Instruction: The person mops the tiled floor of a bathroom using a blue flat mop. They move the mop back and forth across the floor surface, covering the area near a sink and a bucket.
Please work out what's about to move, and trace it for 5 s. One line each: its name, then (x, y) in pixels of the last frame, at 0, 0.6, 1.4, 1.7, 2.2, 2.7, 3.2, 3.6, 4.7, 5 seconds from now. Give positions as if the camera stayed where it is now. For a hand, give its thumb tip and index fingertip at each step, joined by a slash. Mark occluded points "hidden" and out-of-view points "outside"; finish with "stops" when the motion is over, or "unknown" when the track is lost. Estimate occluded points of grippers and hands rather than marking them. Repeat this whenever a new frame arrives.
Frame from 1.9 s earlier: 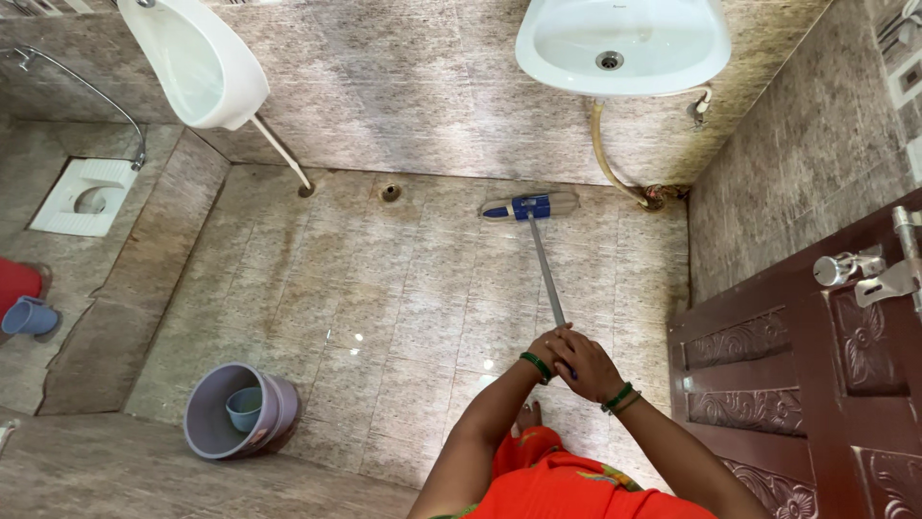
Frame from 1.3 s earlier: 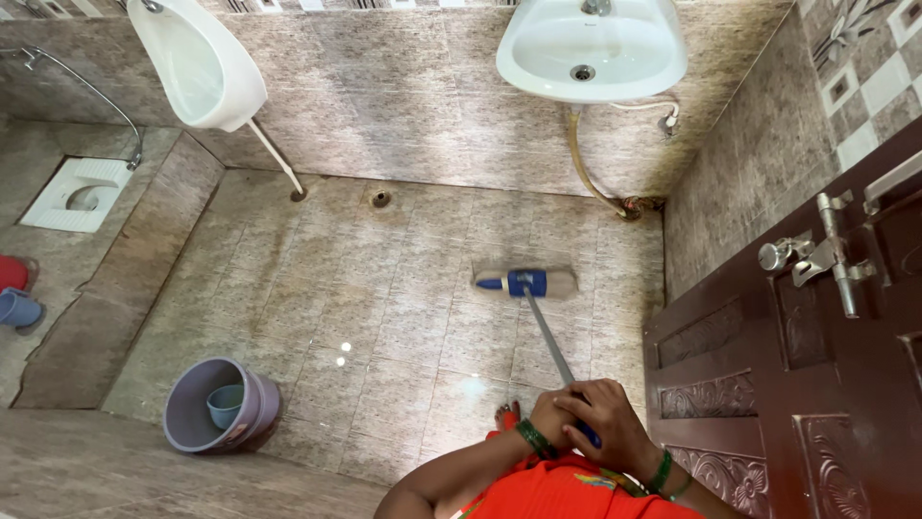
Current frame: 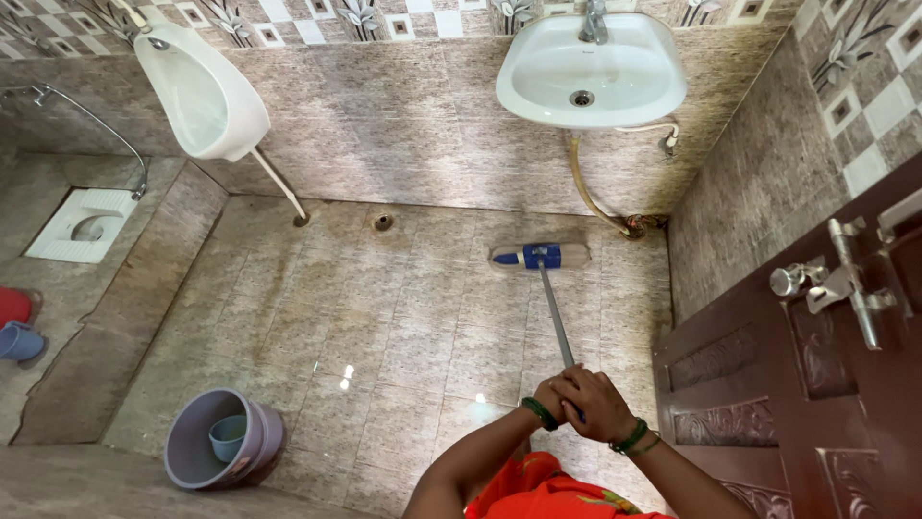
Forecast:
blue flat mop with grey handle: (542, 262) (576, 352) (576, 235) (554, 308) (519, 314) (495, 212) (504, 265) (550, 358) (561, 243) (565, 289)
left hand: (590, 401)/(597, 376) (618, 493)/(612, 478) (595, 381)/(597, 372) (612, 475)/(612, 461) (605, 457)/(597, 448) (544, 341)/(550, 329) (571, 400)/(576, 384) (602, 496)/(597, 481) (575, 387)/(590, 363) (584, 434)/(590, 422)
right hand: (567, 405)/(554, 382) (602, 489)/(586, 461) (578, 375)/(572, 352) (603, 470)/(596, 436) (589, 450)/(580, 425) (526, 344)/(516, 324) (553, 405)/(541, 383) (588, 502)/(577, 467) (554, 386)/(545, 362) (567, 428)/(559, 402)

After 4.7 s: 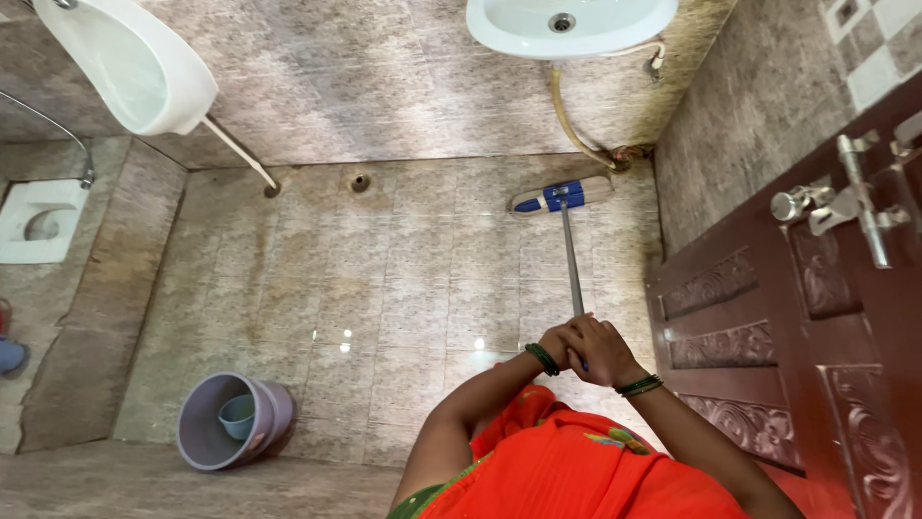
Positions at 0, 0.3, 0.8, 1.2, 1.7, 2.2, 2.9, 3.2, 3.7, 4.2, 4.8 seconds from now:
blue flat mop with grey handle: (563, 203) (574, 251) (611, 320) (599, 268) (603, 222) (567, 315) (528, 198) (520, 169) (537, 270) (547, 353) (451, 205)
left hand: (592, 350)/(605, 325) (606, 396)/(611, 383) (660, 465)/(656, 447) (632, 398)/(631, 387) (592, 393)/(598, 386) (663, 471)/(655, 457) (578, 325)/(581, 314) (553, 304)/(560, 291) (618, 407)/(616, 398) (658, 451)/(648, 443) (516, 317)/(516, 307)
right hand: (572, 353)/(560, 330) (595, 396)/(583, 371) (654, 460)/(645, 430) (623, 384)/(620, 364) (579, 391)/(578, 364) (658, 473)/(655, 443) (555, 332)/(546, 307) (534, 310)/(527, 287) (602, 435)/(592, 399) (652, 486)/(634, 457) (499, 326)/(489, 302)

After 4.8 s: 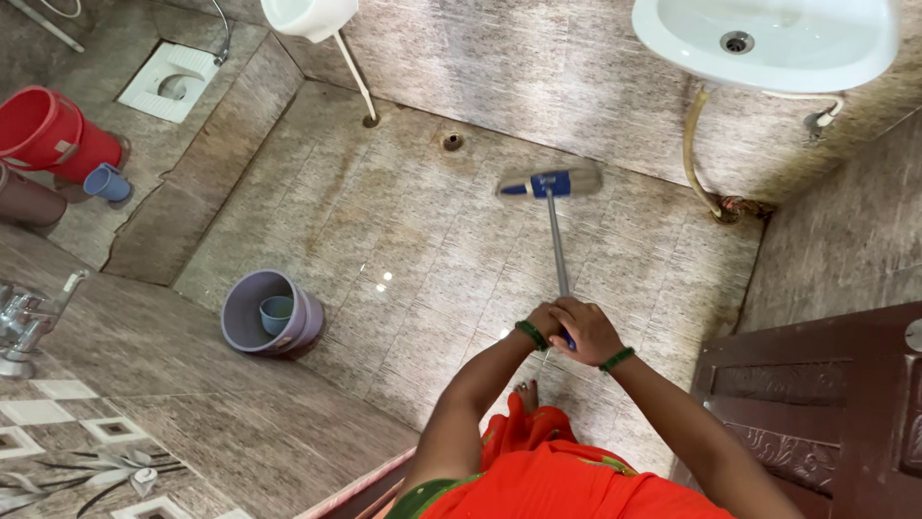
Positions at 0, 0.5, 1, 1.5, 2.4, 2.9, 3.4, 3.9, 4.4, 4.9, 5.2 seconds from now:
blue flat mop with grey handle: (550, 192) (546, 234) (525, 380) (467, 239) (467, 234) (489, 361) (423, 246) (390, 191) (417, 294) (421, 326) (390, 265)
left hand: (572, 334)/(576, 324) (590, 406)/(591, 394) outside/(658, 512) (561, 357)/(559, 348) (560, 366)/(563, 355) (639, 449)/(630, 433) (528, 330)/(525, 324) (484, 301)/(481, 299) (562, 396)/(563, 379) (555, 395)/(547, 385) (498, 336)/(493, 328)
right hand: (553, 338)/(553, 309) (569, 419)/(572, 385) outside/(641, 515) (540, 356)/(530, 336) (544, 378)/(532, 353) (611, 471)/(592, 443) (495, 337)/(487, 322) (468, 302)/(456, 284) (537, 410)/(520, 383) (522, 413)/(504, 393) (467, 347)/(449, 332)

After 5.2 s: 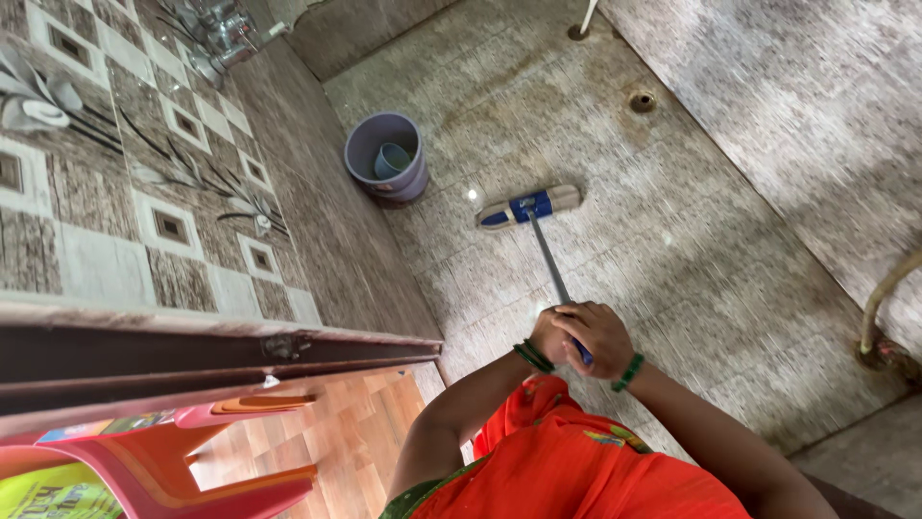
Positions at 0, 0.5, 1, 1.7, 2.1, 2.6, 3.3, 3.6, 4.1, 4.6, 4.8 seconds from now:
blue flat mop with grey handle: (532, 213) (526, 158) (526, 275) (528, 271) (504, 168) (503, 253) (567, 390) (579, 320) (595, 253) (563, 378) (557, 438)
left hand: (580, 342)/(581, 332) (574, 324)/(576, 309) (594, 438)/(604, 420) (590, 415)/(598, 393) (538, 333)/(546, 322) (546, 418)/(559, 407) outside (574, 472)/(580, 458) (577, 428)/(593, 411) outside outside
right hand: (563, 341)/(555, 316) (560, 325)/(555, 302) (582, 455)/(573, 421) (572, 425)/(562, 397) (520, 331)/(514, 308) (527, 425)/(523, 398) outside (562, 487)/(563, 458) (567, 430)/(569, 407) outside outside

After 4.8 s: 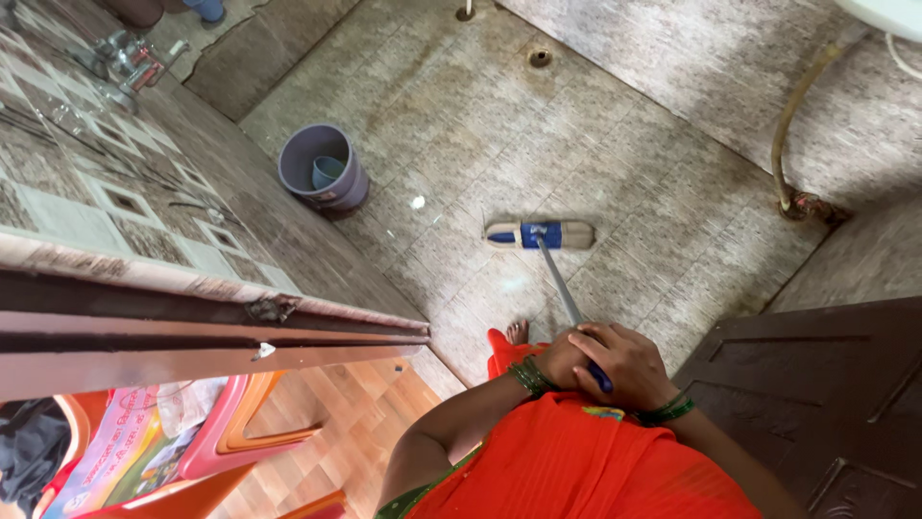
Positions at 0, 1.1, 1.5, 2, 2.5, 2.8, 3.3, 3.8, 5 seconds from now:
blue flat mop with grey handle: (540, 241) (558, 143) (557, 220) (553, 210) (542, 127) (536, 158) (595, 284) (601, 219) (672, 331)
left hand: (596, 374)/(607, 355) (587, 312)/(594, 302) (604, 379)/(618, 359) (603, 354)/(607, 341) (577, 277)/(586, 256) (595, 304)/(594, 291) (641, 405)/(634, 391) (616, 340)/(608, 331) (695, 464)/(693, 446)
right hand: (578, 368)/(575, 334) (575, 312)/(574, 284) (591, 383)/(595, 347) (591, 336)/(585, 338) (549, 284)/(549, 278) (567, 307)/(566, 298) (615, 421)/(612, 413) (585, 328)/(591, 333) (685, 451)/(677, 444)

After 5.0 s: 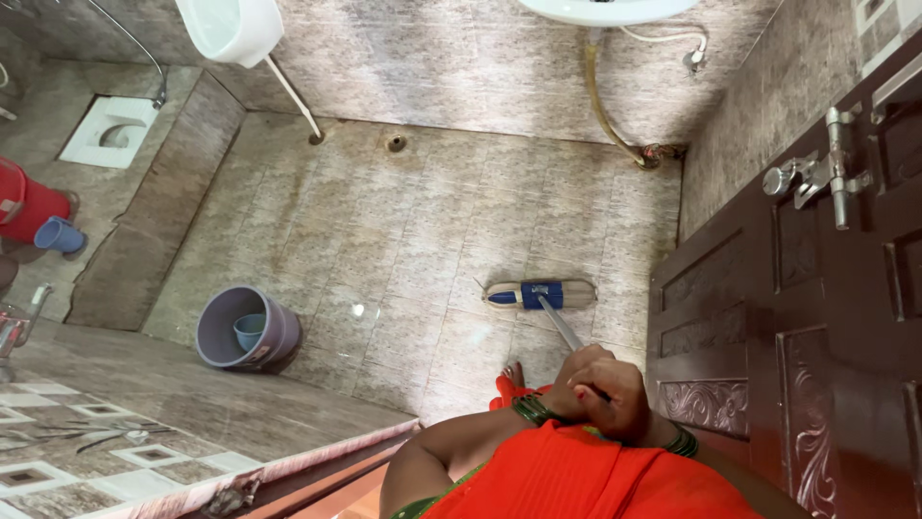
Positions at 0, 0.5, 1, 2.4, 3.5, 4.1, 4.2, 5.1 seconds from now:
blue flat mop with grey handle: (542, 300) (534, 222) (526, 171) (496, 178) (494, 255) (465, 158) (465, 158) (511, 264)
left hand: (617, 391)/(610, 378) (577, 330)/(573, 317) (565, 314)/(565, 313) (546, 293)/(544, 288) (569, 376)/(576, 364) (519, 274)/(524, 261) (518, 277)/(522, 266) (580, 369)/(578, 359)
right hand: (581, 385)/(576, 382) (544, 319)/(550, 324) (530, 332)/(529, 330) (515, 315)/(512, 305) (540, 365)/(546, 364) (498, 286)/(502, 282) (497, 288)/(503, 285) (544, 367)/(553, 370)

